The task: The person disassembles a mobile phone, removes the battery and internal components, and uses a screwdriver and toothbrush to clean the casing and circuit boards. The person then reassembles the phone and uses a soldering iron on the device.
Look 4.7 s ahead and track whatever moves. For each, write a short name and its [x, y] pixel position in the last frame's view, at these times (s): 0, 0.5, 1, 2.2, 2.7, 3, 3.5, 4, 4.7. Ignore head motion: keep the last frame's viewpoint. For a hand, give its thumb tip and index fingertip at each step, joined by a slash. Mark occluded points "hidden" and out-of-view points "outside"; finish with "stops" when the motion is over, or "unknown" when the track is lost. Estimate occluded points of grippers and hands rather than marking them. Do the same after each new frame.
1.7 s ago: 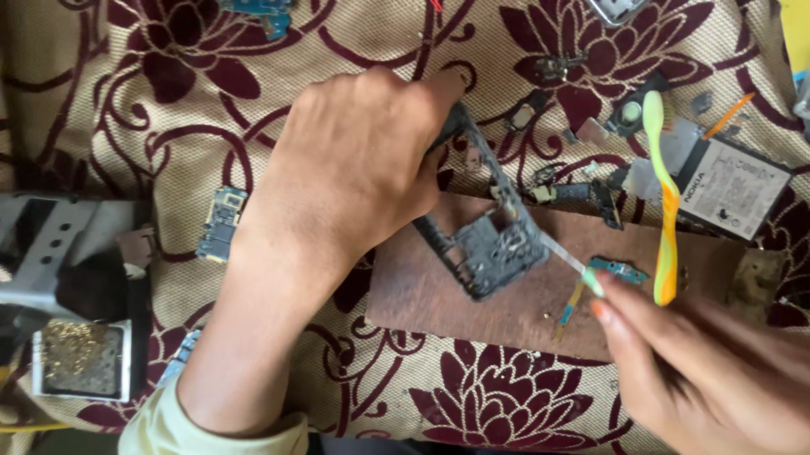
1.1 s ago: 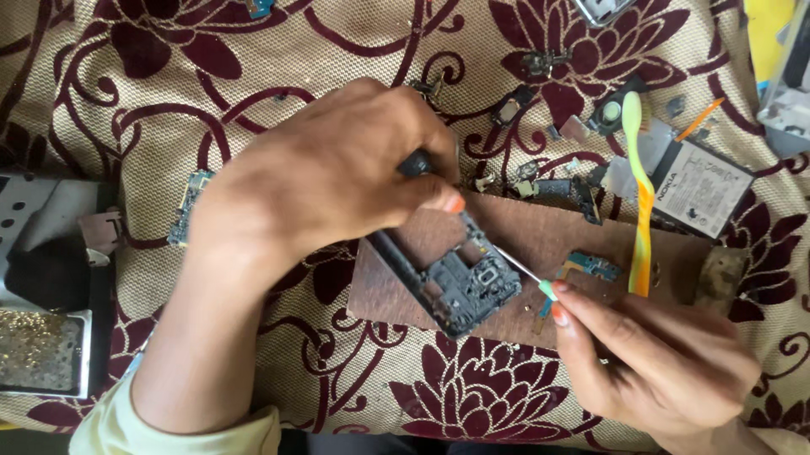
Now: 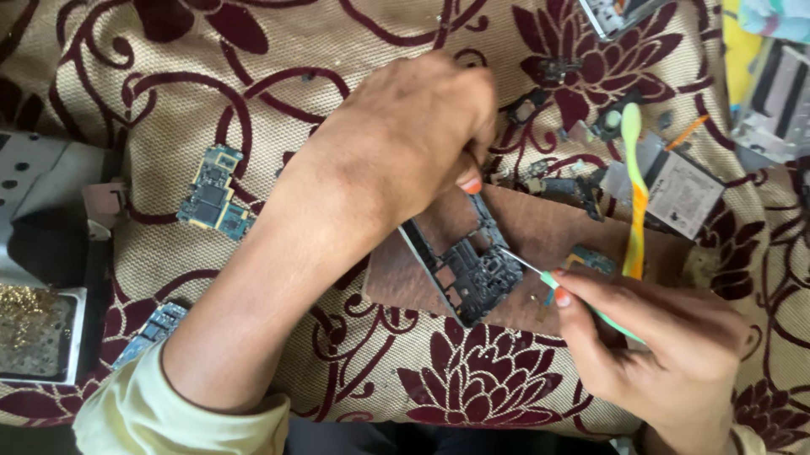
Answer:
black plastic phone midframe: [456, 246] [455, 241] [457, 241] [468, 241] [464, 247] [467, 249] [468, 251] [455, 248] [464, 218]
green-handled screwdriver: [563, 288] [562, 284] [556, 282] [573, 271] [536, 300] [559, 299] [570, 291] [551, 295] [558, 269]
left hand: [467, 158]/[460, 147] [468, 146]/[461, 136] [464, 154]/[463, 132] [466, 144]/[489, 113] [450, 170]/[472, 134] [455, 156]/[477, 136] [456, 163]/[482, 133] [455, 155]/[460, 135] [501, 170]/[487, 135]
right hand: [567, 292]/[567, 268] [563, 284]/[565, 256] [559, 282]/[554, 259] [564, 284]/[549, 258] [536, 302]/[534, 266] [574, 321]/[562, 288] [576, 305]/[555, 266] [539, 299]/[533, 265] [549, 277]/[561, 257]

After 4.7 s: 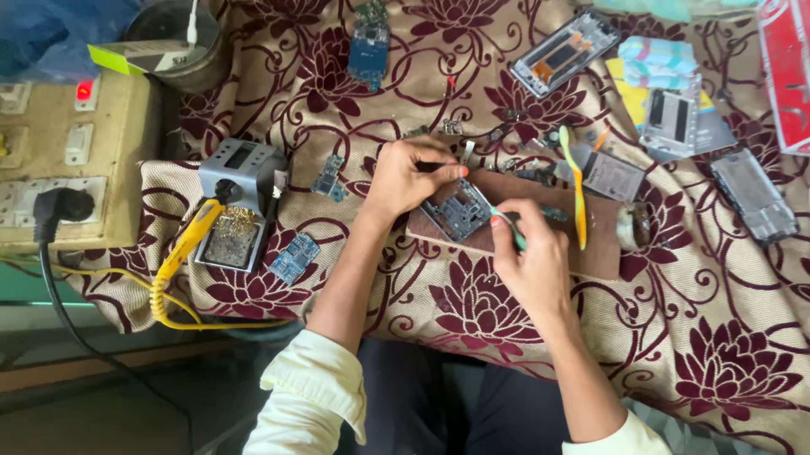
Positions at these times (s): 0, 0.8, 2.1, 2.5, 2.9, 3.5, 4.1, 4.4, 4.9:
black plastic phone midframe: [452, 206] [448, 205] [450, 222] [477, 223] [475, 210] [477, 212] [480, 206] [478, 208] [476, 213]
green-handled screwdriver: [502, 220] [502, 139] [483, 185] [512, 170] [521, 160] [522, 163] [528, 162] [521, 167] [523, 158]
left hand: [464, 174]/[456, 162] [445, 180]/[443, 176] [450, 189]/[452, 174] [484, 218]/[474, 208] [491, 207]/[480, 200] [483, 200]/[469, 204] [496, 202]/[481, 194] [498, 201]/[489, 202] [496, 204]/[489, 200]
right hand: [498, 224]/[503, 213] [519, 168]/[491, 155] [481, 217]/[476, 205] [504, 200]/[495, 189] [507, 202]/[502, 185] [513, 207]/[508, 187] [513, 203]/[511, 185] [509, 208]/[506, 190] [514, 201]/[510, 183]

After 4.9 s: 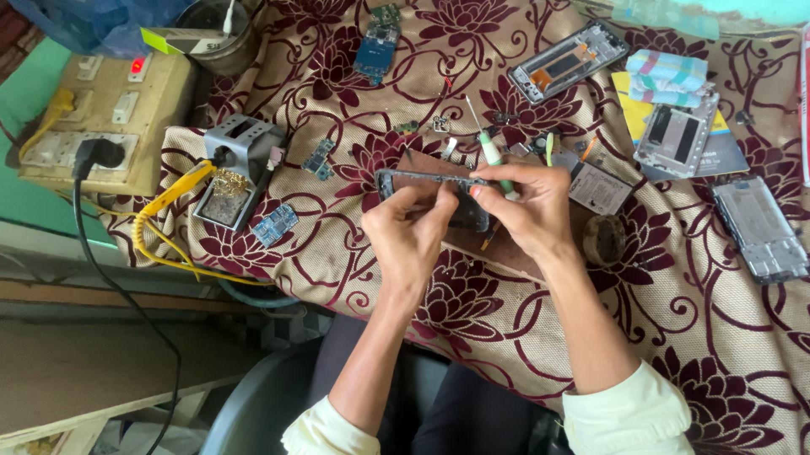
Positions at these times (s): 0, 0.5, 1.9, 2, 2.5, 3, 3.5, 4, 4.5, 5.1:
black plastic phone midframe: [433, 198] [438, 201] [447, 205] [455, 208] [461, 214] [461, 228] [461, 233] [457, 230] [453, 235] [453, 251]
green-handled screwdriver: [491, 150] [524, 124] [518, 214] [520, 215] [529, 221] [531, 242] [502, 244] [512, 251] [502, 255] [481, 286]
left hand: [444, 187]/[442, 185] [434, 195]/[440, 186] [421, 217]/[444, 180] [421, 227]/[444, 186] [430, 230]/[458, 197] [423, 238]/[457, 206] [424, 250]/[461, 210] [421, 246]/[467, 207] [416, 244]/[465, 214] [455, 233]/[507, 229]
right hand: [479, 193]/[476, 174] [512, 151]/[505, 130] [514, 222]/[507, 201] [517, 225]/[509, 203] [524, 231]/[517, 211] [529, 252]/[525, 242] [500, 249]/[506, 244] [512, 254]/[511, 245] [497, 263]/[506, 256] [473, 287]/[483, 284]

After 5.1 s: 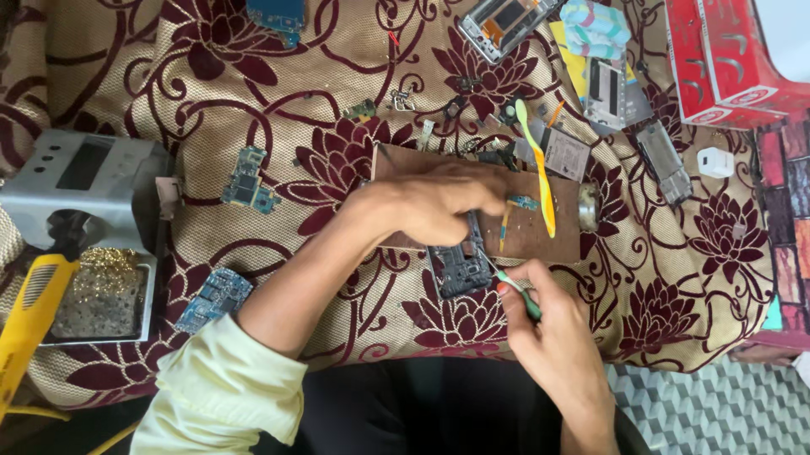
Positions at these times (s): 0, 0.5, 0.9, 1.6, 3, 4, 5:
black plastic phone midframe: [457, 250] [458, 263] [462, 267] [449, 258] [454, 230] [469, 240] [482, 246]
green-handled screwdriver: [511, 284] [519, 302] [509, 269] [480, 286] [481, 240] [479, 229] [496, 235]
left hand: [456, 230]/[510, 211] [480, 187]/[473, 138] [481, 192]/[474, 145] [468, 188]/[465, 143] [465, 146]/[448, 143] [489, 246]/[490, 211] [495, 250]/[496, 232]
right hand: [505, 288]/[510, 280] [514, 304]/[516, 294] [532, 292]/[527, 278] [489, 303]/[492, 298] [482, 252]/[466, 257] [482, 248]/[471, 236] [485, 255]/[492, 228]

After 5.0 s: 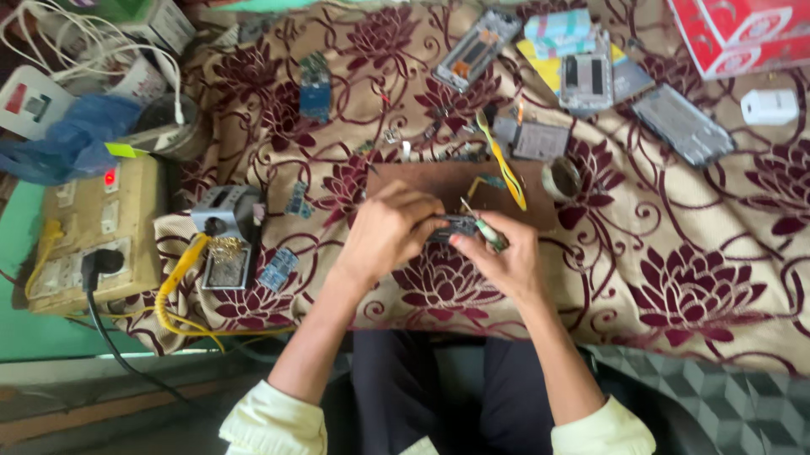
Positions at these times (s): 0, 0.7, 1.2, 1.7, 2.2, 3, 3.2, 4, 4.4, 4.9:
black plastic phone midframe: [443, 227] [422, 128] [420, 129] [424, 124] [442, 137] [399, 136] [361, 114] [363, 57] stops
green-handled screwdriver: [485, 229] hidden hidden [478, 156] [478, 156] [478, 156] [479, 155] [487, 211] [494, 115] [595, 56]
small blue circuit board with orange flex cable: [487, 183] [487, 183] [487, 183] [487, 183] [487, 183] [487, 183] [487, 183] [466, 185] [413, 80] [413, 80]
left hand: [439, 224]/[436, 211] [435, 133]/[429, 136] [433, 132]/[434, 137] [429, 126]/[438, 125] [448, 163]/[443, 143] [379, 152]/[390, 146] [342, 108]/[348, 113] [397, 201]/[401, 191] [412, 123]/[413, 117] [430, 156]/[417, 140]
right hand: [459, 239]/[465, 218] [431, 107]/[446, 118] [445, 111]/[451, 94] [459, 115]/[453, 107] [452, 113]/[457, 123] [487, 179]/[502, 171] [484, 179]/[497, 170] [485, 218]/[490, 227] [500, 117]/[494, 122] [591, 58]/[618, 48]

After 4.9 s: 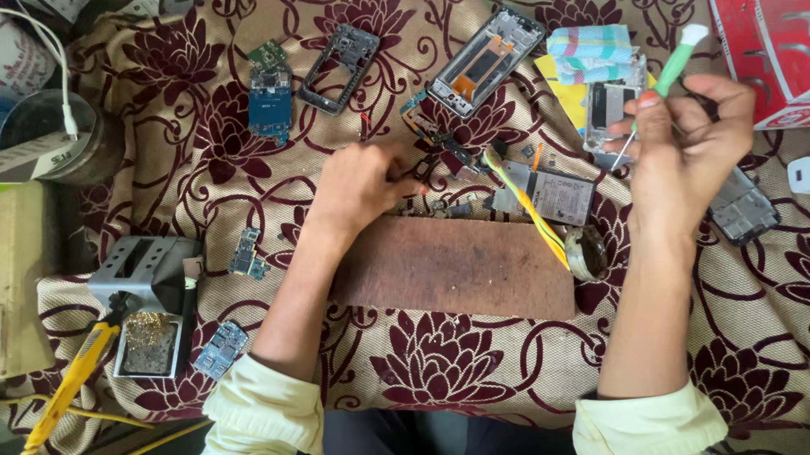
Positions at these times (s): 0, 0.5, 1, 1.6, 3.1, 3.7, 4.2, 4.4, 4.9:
green-handled screwdriver: [661, 91] [628, 105] [597, 123] [584, 119] [585, 119] stops
small blue circuit board with orange flex cable: [413, 106] [413, 106] [413, 106] [413, 106] [413, 106] [413, 106] [374, 86] [349, 40] [350, 53]
small black phone component: hidden hidden [426, 156] [431, 153] [335, 35] hidden hidden hidden hidden
left hand: [425, 192]/[407, 168] [421, 164]/[418, 154] [407, 162]/[414, 156] [413, 163]/[426, 151] [323, 35]/[326, 24] [396, 133]/[383, 86] [379, 87]/[382, 70] [349, 50]/[340, 21] [405, 130]/[415, 125]
right hand: [651, 91]/[689, 81] [624, 106]/[658, 81] [587, 144]/[574, 144] [582, 138]/[569, 140] [578, 134]/[569, 130] [581, 134]/[571, 133] [584, 133]/[573, 128] [581, 128]/[573, 128] [581, 128]/[574, 127]

